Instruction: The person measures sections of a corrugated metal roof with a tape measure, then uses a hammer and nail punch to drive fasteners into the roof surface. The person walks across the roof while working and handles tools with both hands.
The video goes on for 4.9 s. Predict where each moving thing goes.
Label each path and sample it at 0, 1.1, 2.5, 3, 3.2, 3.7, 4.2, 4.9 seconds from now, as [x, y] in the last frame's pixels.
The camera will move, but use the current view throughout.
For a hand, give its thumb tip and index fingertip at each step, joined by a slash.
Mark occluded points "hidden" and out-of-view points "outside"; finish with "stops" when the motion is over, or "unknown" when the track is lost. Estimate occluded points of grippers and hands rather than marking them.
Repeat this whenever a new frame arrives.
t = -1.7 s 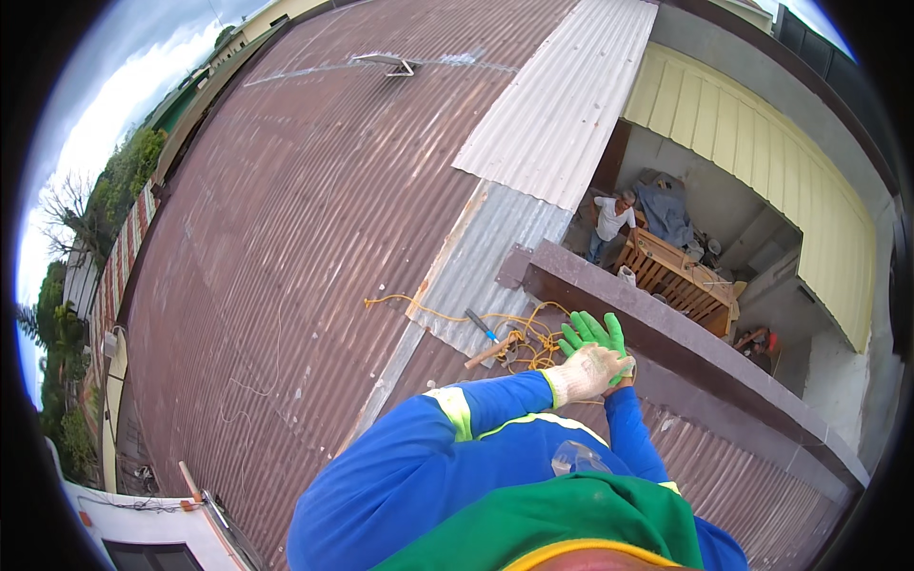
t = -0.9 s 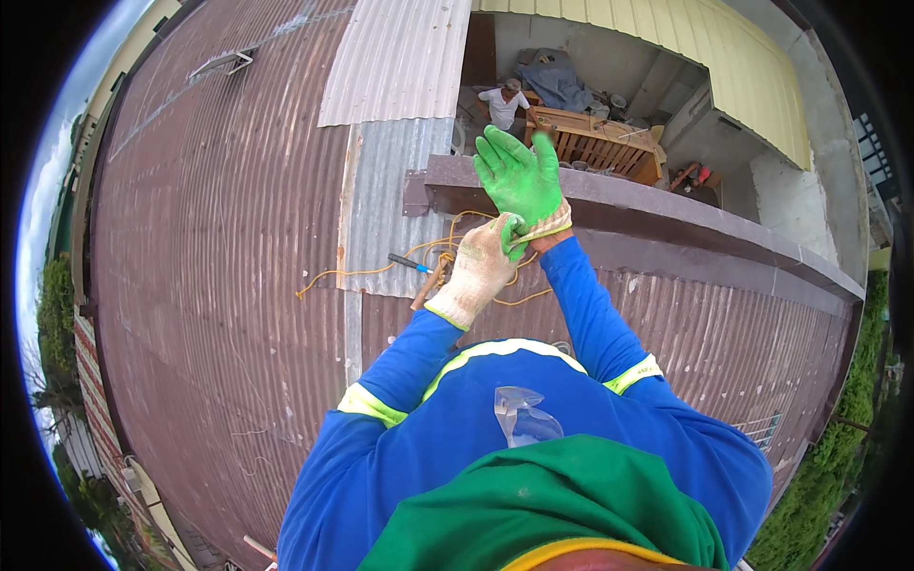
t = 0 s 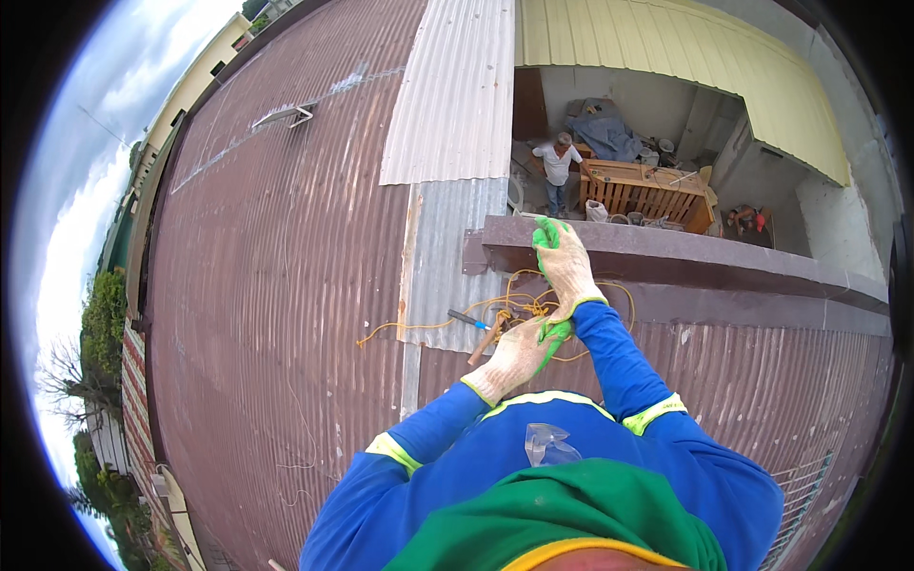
left hand: [562, 343]/[556, 329] [450, 141]/[411, 102] [322, 126]/[299, 102] [322, 126]/[303, 100] [321, 127]/[301, 102] [328, 134]/[309, 106] [156, 164]/[153, 139] [198, 223]/[183, 194]
right hand: [538, 236]/[541, 221] [600, 399]/[596, 412] [613, 425]/[608, 429] [612, 427]/[607, 431] [614, 424]/[608, 430] [619, 419]/[612, 425] [619, 405]/[614, 412] [593, 436]/[599, 434]

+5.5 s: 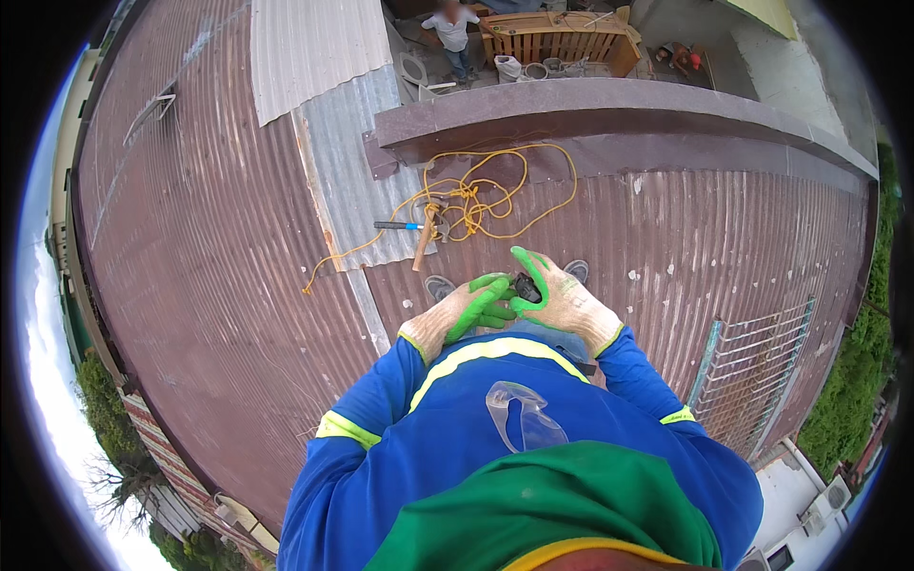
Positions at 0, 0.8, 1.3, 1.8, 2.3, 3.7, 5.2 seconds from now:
tape measure with green blade: [527, 288] [484, 280] [474, 287] [539, 269] [630, 173] [554, 77] [616, 74]
left hand: [497, 284]/[505, 279] [339, 276]/[351, 272] [204, 259]/[224, 237] [259, 173]/[273, 169] [468, 112]/[451, 99] [471, 109]/[458, 90] [443, 106]/[433, 91]
right hand: [521, 305]/[520, 249] [494, 298]/[483, 268] [509, 298]/[506, 284] [551, 294]/[551, 279] [621, 171]/[622, 171] [551, 78]/[552, 80] [615, 73]/[620, 75]

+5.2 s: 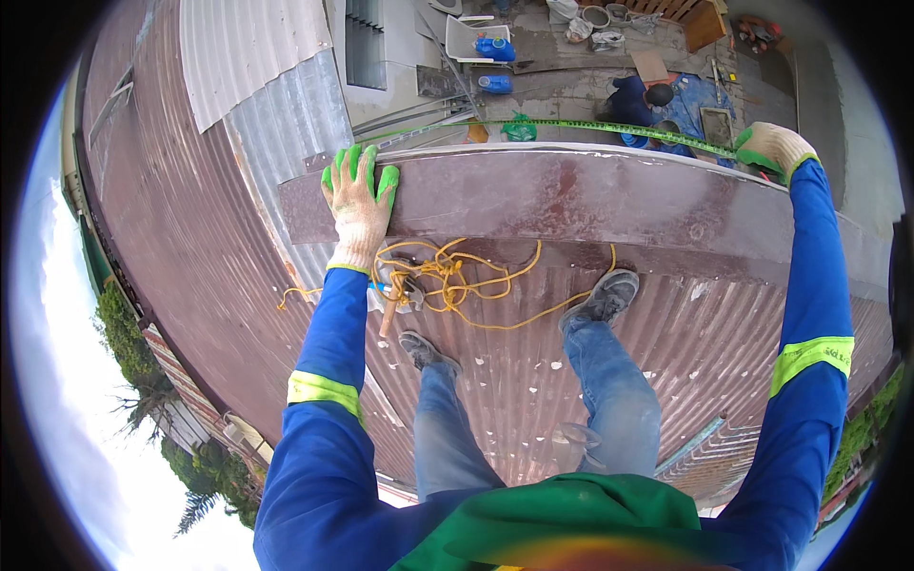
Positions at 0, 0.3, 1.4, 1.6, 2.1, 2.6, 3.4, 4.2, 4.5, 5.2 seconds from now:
tape measure with green blade: [747, 154] [771, 145] [837, 202] [804, 173] [680, 124] [624, 93] [605, 86] [605, 91] [614, 94] [841, 219]
left hand: [393, 172]/[372, 143] [394, 173]/[377, 147] [396, 177]/[379, 151] [398, 177]/[379, 151] [398, 180]/[379, 152] [396, 180]/[381, 151] [401, 178]/[382, 151] [408, 175]/[385, 151] [415, 171]/[390, 151] [422, 164]/[397, 139]
right hand: [747, 156]/[750, 155] [766, 144]/[777, 148] [833, 198]/[841, 209] [799, 172]/[801, 177] [677, 126]/[674, 126] [622, 94]/[618, 90] [602, 90]/[596, 83] [604, 94]/[601, 88] [610, 99]/[605, 92] [832, 215]/[826, 214]

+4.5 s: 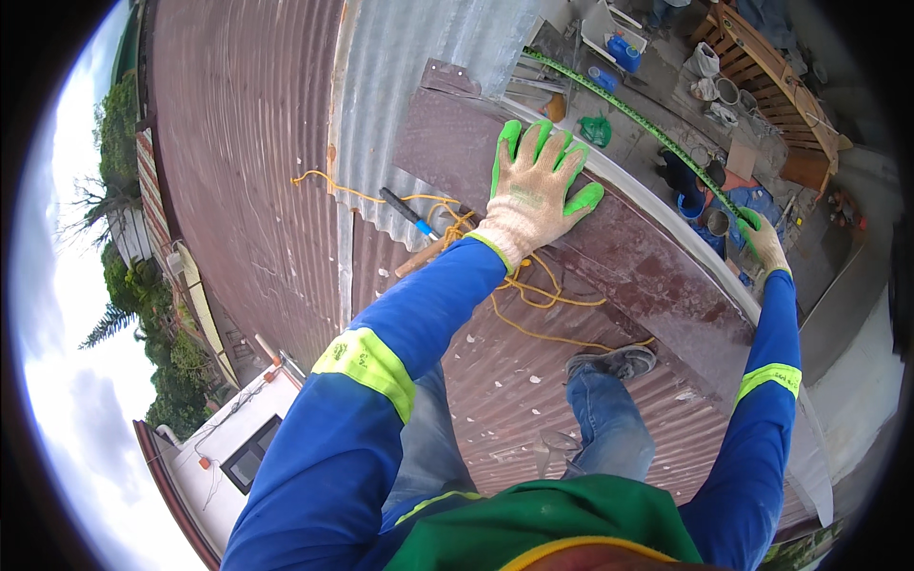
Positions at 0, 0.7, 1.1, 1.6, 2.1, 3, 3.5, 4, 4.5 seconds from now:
tape measure with green blade: [744, 220] [815, 448] outside [689, 528] [721, 202] [718, 202] [716, 212] [730, 243] [743, 254]
left hand: [593, 192]/[579, 149] [602, 188]/[590, 141] [560, 318]/[554, 263] [524, 310]/[523, 262] [514, 129]/[476, 86] [508, 143]/[472, 97] stops
right hand: [740, 222]/[738, 211] [813, 442]/[810, 435] outside [695, 519]/[702, 500] [710, 184]/[704, 174] [712, 196]/[708, 192] [712, 211]/[709, 208] [725, 239]/[722, 240] [737, 251]/[736, 247]

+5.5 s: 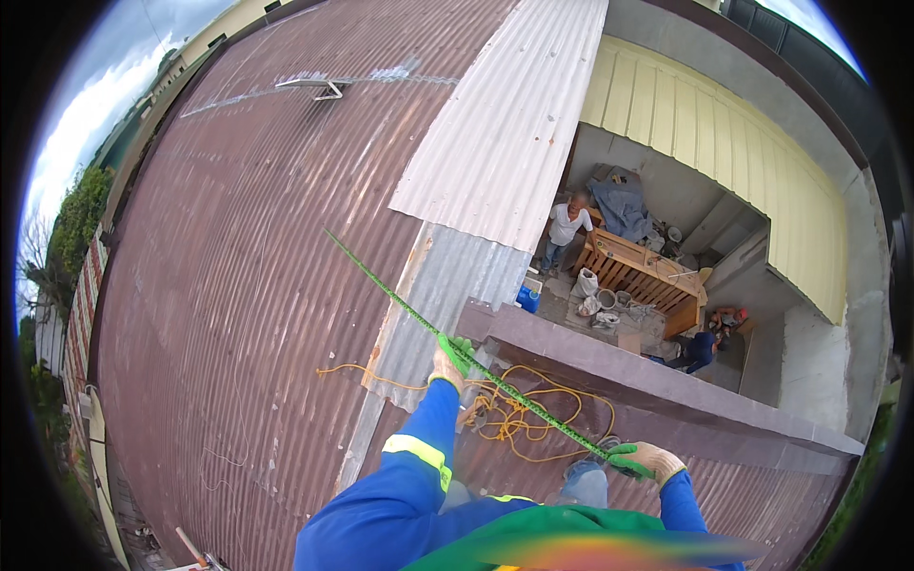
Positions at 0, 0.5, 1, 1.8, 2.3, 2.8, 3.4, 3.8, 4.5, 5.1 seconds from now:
tape measure with green blade: [614, 455] [600, 470] [586, 484] hidden hidden [587, 513] [579, 528] [581, 529] [586, 520] [576, 522]
left hand: [437, 333]/[452, 339] [345, 318]/[356, 318] [480, 396]/[493, 398] [582, 498]/[577, 491] [573, 492]/[578, 483] [532, 527]/[538, 523] [553, 526]/[559, 518] [559, 524]/[569, 521] [569, 515]/[570, 511] [560, 525]/[561, 511]
right hand: [613, 464]/[608, 463] [624, 527]/[620, 514] [591, 486]/[591, 466] [613, 496]/[618, 483] [616, 487]/[615, 483] [590, 501]/[591, 494] [588, 516]/[587, 509] [594, 518]/[588, 511] [600, 513]/[595, 501] [589, 516]/[587, 508]

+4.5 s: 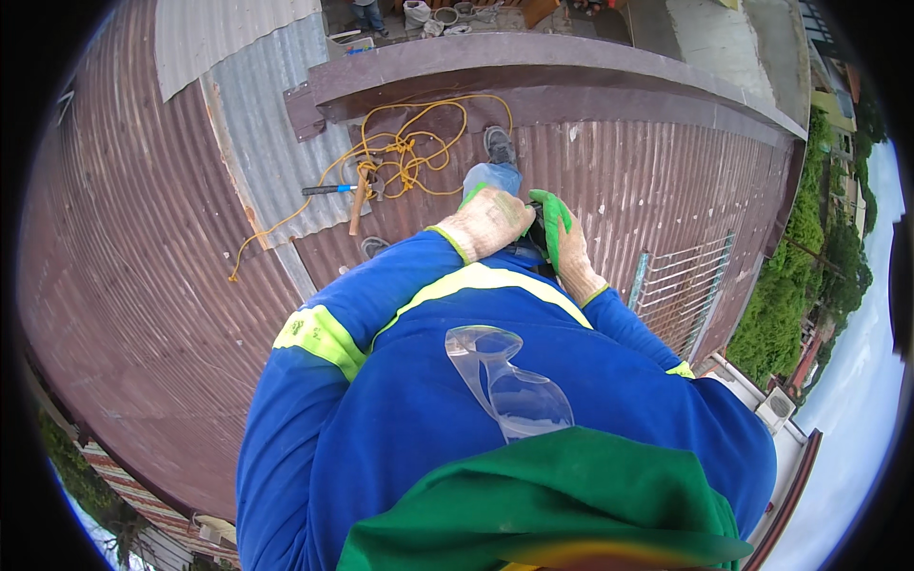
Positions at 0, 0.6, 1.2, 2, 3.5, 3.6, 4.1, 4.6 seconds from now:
tape measure with green blade: [537, 223] [529, 229] [528, 229] [571, 257] hidden hidden hidden hidden
claw hammer with wooden handle: [358, 200] [358, 200] [358, 200] [358, 200] [385, 194] [389, 192] [391, 189] [396, 188]
left hand: [513, 226]/[511, 220] [512, 242]/[503, 225] [511, 228]/[512, 217] [417, 225]/[409, 223] [407, 189]/[392, 170] [408, 184]/[401, 169] stops
right hand: [547, 207]/[534, 196] [538, 216]/[531, 208] [533, 204]/[528, 208] [510, 191]/[513, 173] [398, 173]/[403, 176] [405, 172]/[412, 172] stops

